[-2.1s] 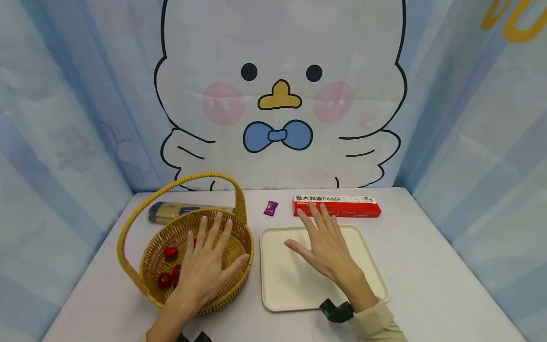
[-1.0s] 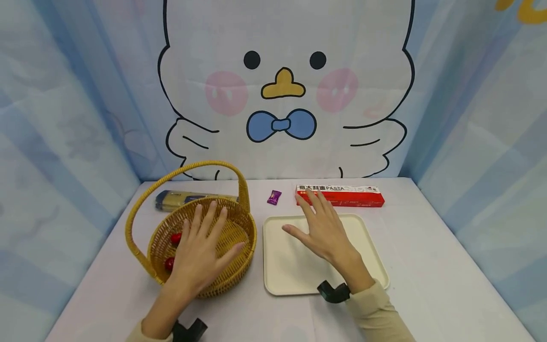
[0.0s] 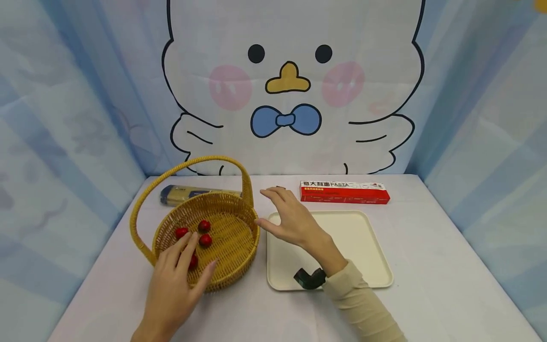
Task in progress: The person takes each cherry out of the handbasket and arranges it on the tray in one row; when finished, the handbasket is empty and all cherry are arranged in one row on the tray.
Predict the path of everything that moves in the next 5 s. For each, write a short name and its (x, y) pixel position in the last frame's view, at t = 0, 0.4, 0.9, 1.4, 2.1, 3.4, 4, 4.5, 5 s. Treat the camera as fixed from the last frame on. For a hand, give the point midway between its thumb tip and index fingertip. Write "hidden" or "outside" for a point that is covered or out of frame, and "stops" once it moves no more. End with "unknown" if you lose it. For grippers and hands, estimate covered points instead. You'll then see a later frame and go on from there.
red cherry: (193, 261) (193, 261) (193, 261) (193, 261) (194, 263) (231, 234) (253, 224) (276, 213) (276, 221)
left hand: (208, 247) (197, 263) (191, 279) (188, 280) stops
right hand: (261, 206) (242, 213) (222, 225) (202, 241) (194, 266) (228, 236) (253, 225) (274, 215) (275, 221)

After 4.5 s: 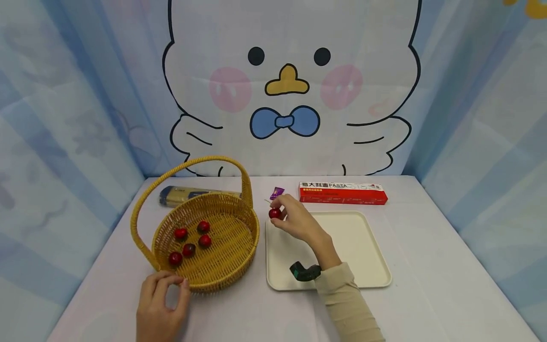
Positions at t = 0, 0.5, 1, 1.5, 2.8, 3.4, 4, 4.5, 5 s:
right hand: (273, 215) (274, 222) (274, 223) (274, 216) (231, 220) (208, 235) (202, 248) (207, 251) (209, 251)

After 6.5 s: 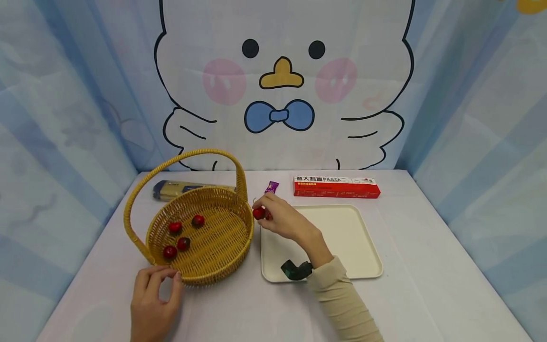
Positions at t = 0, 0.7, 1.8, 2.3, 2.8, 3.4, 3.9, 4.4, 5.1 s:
red cherry: (259, 213) (282, 208) (283, 214) stops
right hand: (259, 215) (281, 210) (284, 214) (282, 209) (265, 207) (234, 210) (209, 225) (196, 235) (186, 249)

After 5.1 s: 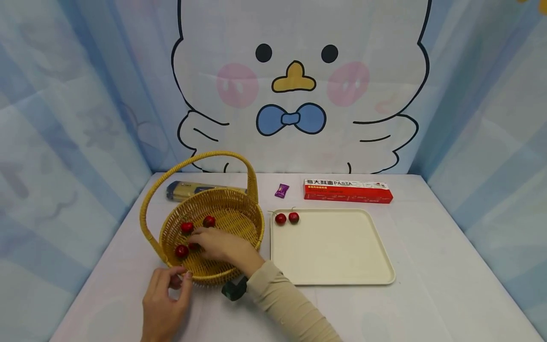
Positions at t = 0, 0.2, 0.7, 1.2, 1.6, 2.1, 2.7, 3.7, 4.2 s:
red cherry: (194, 246) (195, 249) (200, 253) (208, 242) (223, 230) (249, 221) (284, 209) (306, 215) (307, 217)
right hand: (197, 249) (197, 252) (201, 257) (207, 244) (221, 232) (248, 224) (282, 212) (306, 215) (306, 216)

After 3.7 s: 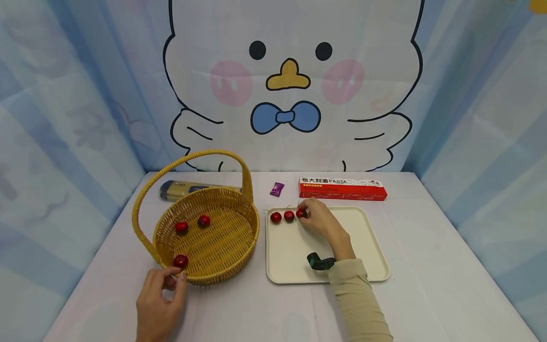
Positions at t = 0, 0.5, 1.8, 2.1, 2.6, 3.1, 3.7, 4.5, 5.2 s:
red cherry: (180, 261) (180, 261) (180, 261) (180, 261) (180, 261) (180, 261) (177, 261) (188, 252) (215, 232)
right hand: (301, 214) (302, 215) (280, 201) (263, 201) (223, 218) (199, 239) (185, 260) (189, 255) (215, 234)

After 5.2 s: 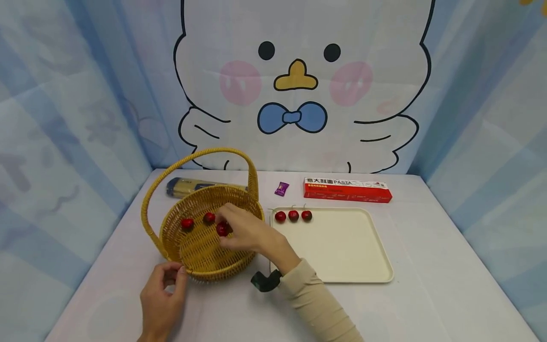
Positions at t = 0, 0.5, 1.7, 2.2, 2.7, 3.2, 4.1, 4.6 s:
red cherry: (223, 229) (255, 216) (318, 209) (322, 215) stops
right hand: (221, 231) (254, 217) (318, 209) (322, 214) (322, 210) (301, 202) (230, 210) (209, 207)

